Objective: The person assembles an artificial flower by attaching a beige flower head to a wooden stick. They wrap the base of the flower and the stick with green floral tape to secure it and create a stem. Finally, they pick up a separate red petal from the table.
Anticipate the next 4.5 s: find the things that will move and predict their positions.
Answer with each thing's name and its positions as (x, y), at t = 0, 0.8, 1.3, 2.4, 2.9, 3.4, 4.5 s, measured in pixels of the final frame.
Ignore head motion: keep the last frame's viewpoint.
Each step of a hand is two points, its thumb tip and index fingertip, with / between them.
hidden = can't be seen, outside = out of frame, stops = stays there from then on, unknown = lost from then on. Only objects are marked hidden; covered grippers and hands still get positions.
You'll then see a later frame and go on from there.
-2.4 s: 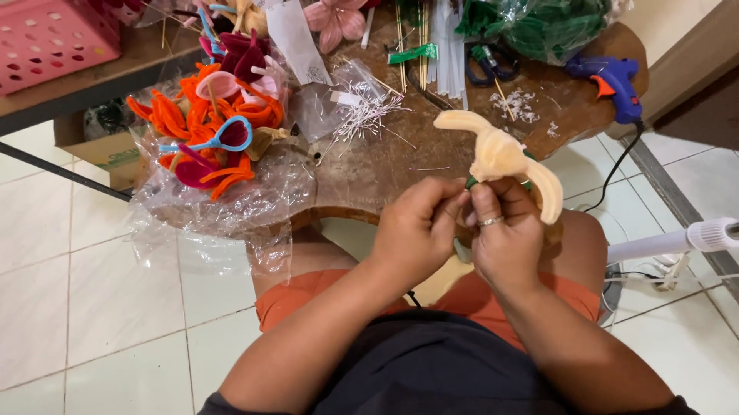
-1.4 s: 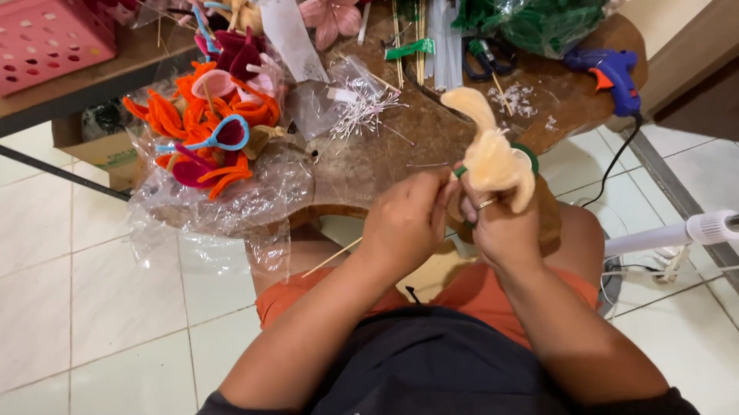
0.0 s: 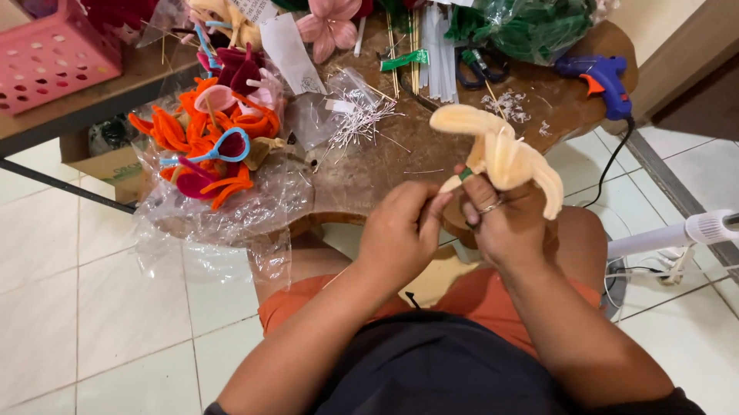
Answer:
beige flower on a wooden stick: (499, 158) (485, 176) (492, 169) (500, 159) (487, 150) (448, 153) (443, 143)
left hand: (448, 195)/(443, 190) (450, 212)/(451, 232) (453, 195)/(463, 214) (454, 201)/(461, 205) (448, 202)/(452, 202) (441, 163)/(444, 165) (441, 153)/(446, 156)
right hand: (464, 167)/(465, 175) (467, 204)/(466, 205) (455, 189)/(457, 196) (468, 191)/(459, 183) (454, 173)/(468, 217) (433, 188)/(456, 192) (443, 185)/(443, 179)

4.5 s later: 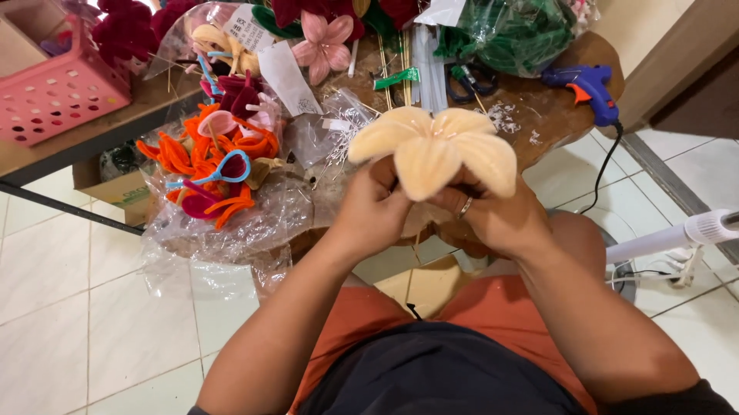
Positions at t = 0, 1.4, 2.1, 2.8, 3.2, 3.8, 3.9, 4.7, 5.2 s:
beige flower on a wooden stick: (432, 157) (456, 149) (457, 159) (446, 156) (442, 143) (451, 132) (458, 146) (439, 133) (456, 130)
left hand: (430, 166)/(435, 169) (454, 183)/(443, 179) (436, 189)/(427, 178) (441, 188)/(428, 193) (453, 187)/(434, 170) (449, 199)/(438, 174) (454, 193)/(443, 189) (433, 169)/(436, 189) (444, 169)/(439, 187)
right hand: (434, 196)/(435, 190) (429, 216)/(445, 224) (435, 201)/(444, 226) (446, 212)/(458, 212) (418, 191)/(426, 191) (437, 184)/(442, 204) (433, 189)/(439, 204) (424, 220)/(422, 215) (433, 207)/(436, 201)

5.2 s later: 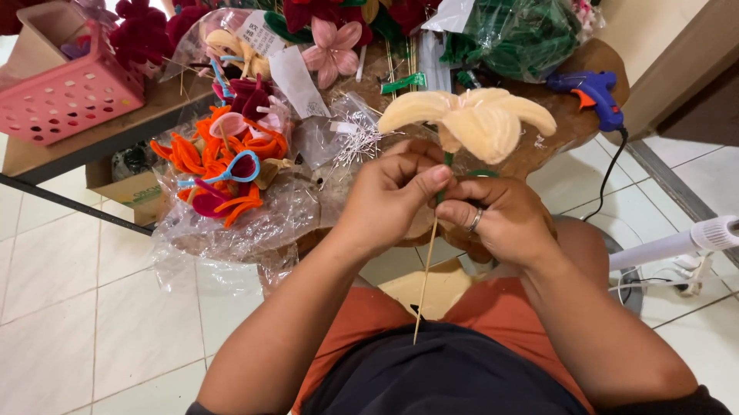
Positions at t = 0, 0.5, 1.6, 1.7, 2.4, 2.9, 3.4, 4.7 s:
beige flower on a wooden stick: (462, 131) (499, 157) hidden hidden (508, 275) (545, 195) (544, 180) (563, 154)
long green pipe-cleaner leaf: hidden hidden hidden hidden hidden (432, 56) (433, 113) (485, 100)
left hand: (450, 168)/(445, 186) (476, 189)/(466, 224) (436, 66)/(434, 72) (434, 63)/(446, 55) (442, 53)/(449, 29) (395, 71)/(398, 66) (434, 184)/(425, 177) (475, 207)/(484, 190)
right hand: (439, 206)/(442, 201) (451, 227)/(466, 219) unknown

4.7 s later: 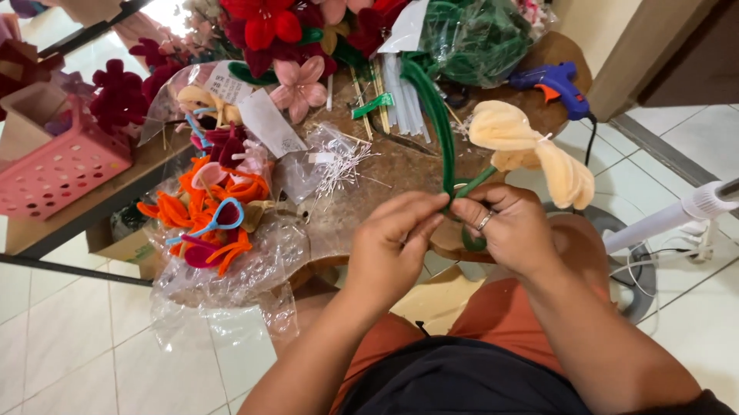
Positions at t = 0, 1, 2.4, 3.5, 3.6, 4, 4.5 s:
beige flower on a wooden stick: (522, 152) (519, 152) (518, 146) (528, 161) (526, 159) (518, 161) (554, 200)
long green pipe-cleaner leaf: (436, 115) (446, 122) (450, 129) (503, 183) (496, 183) (571, 145) (542, 233)
left hand: (447, 216)/(452, 200) (436, 219)/(435, 212) (441, 219)/(439, 213) (440, 222)/(444, 211) (436, 215)/(443, 206) (433, 214)/(441, 214) (463, 252)/(465, 259)
right hand: (455, 201)/(459, 206) (454, 206)/(457, 217) (443, 204)/(441, 203) (450, 211)/(452, 200) (450, 208)/(451, 197) (444, 212)/(444, 191) (478, 246)/(464, 242)

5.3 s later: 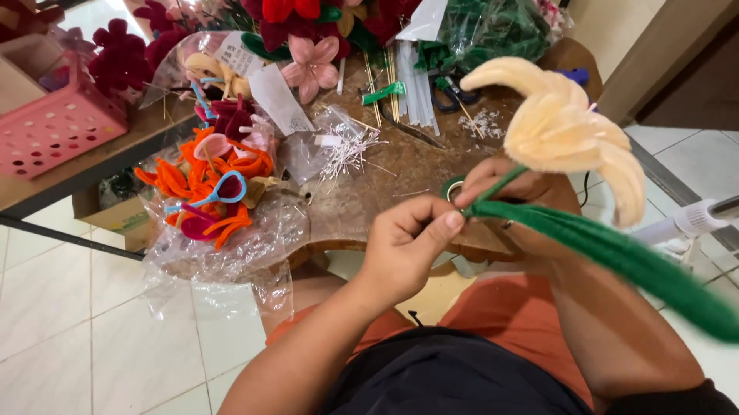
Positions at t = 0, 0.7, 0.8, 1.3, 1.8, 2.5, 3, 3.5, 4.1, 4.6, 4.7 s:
beige flower on a wooden stick: (554, 138) (575, 150) (573, 155) (570, 172) (549, 130) (542, 108) (480, 114) (460, 124) (406, 125) (429, 131) (433, 134)
long green pipe-cleaner leaf: (606, 248) (505, 97) (489, 102) (503, 132) (626, 148) (474, 120) (397, 119) (400, 88) (491, 90) (515, 147) (509, 169)
left hand: (456, 213)/(463, 225) (456, 198)/(460, 193) (452, 207)/(456, 207) (457, 220)/(452, 239) (459, 201)/(465, 197) (474, 205)/(454, 162) (446, 186)/(439, 194) (448, 183)/(437, 189) (448, 189)/(453, 197) (444, 218)/(449, 216) (448, 226)/(450, 224)
right hand: (479, 217)/(462, 200) (467, 197)/(457, 185) (465, 205)/(456, 189) (468, 223)/(466, 178) (459, 197)/(459, 179) (464, 190)/(477, 189) (444, 207)/(455, 200) (452, 201)/(455, 196) (448, 214)/(453, 213) (445, 236)/(455, 244) (448, 245)/(458, 243)

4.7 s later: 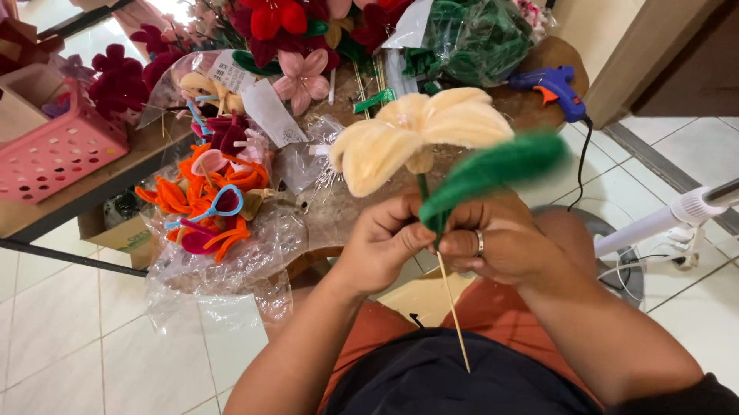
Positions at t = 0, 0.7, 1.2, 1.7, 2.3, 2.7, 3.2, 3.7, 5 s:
beige flower on a wooden stick: (416, 141) (432, 126) (427, 142) (409, 132) (355, 124) (408, 93) (404, 143) (478, 88) (648, 116)
green floral tape roll: (443, 207) (443, 207) (443, 207) (443, 207) (443, 207) (443, 207) (443, 207) (445, 226) (475, 204)
long green pipe-cleaner leaf: (491, 171) (336, 160) (318, 129) (379, 84) (456, 84) (395, 143) (401, 80) (439, 139) (581, 136)
left hand: (435, 229)/(438, 227) (423, 202)/(421, 209) (426, 214)/(416, 223) (426, 207)/(418, 211) (412, 203)/(416, 221) (421, 207)/(426, 212) (412, 204)/(419, 223) (442, 262)/(446, 237) (468, 235)/(470, 214)
right hand: (437, 247)/(447, 245) (430, 220)/(434, 218) (426, 223)/(431, 223) (430, 214)/(430, 214) (430, 227)/(431, 224) (431, 227)/(432, 222) (429, 221)/(433, 219) (467, 224)/(471, 213) (626, 239)/(621, 232)

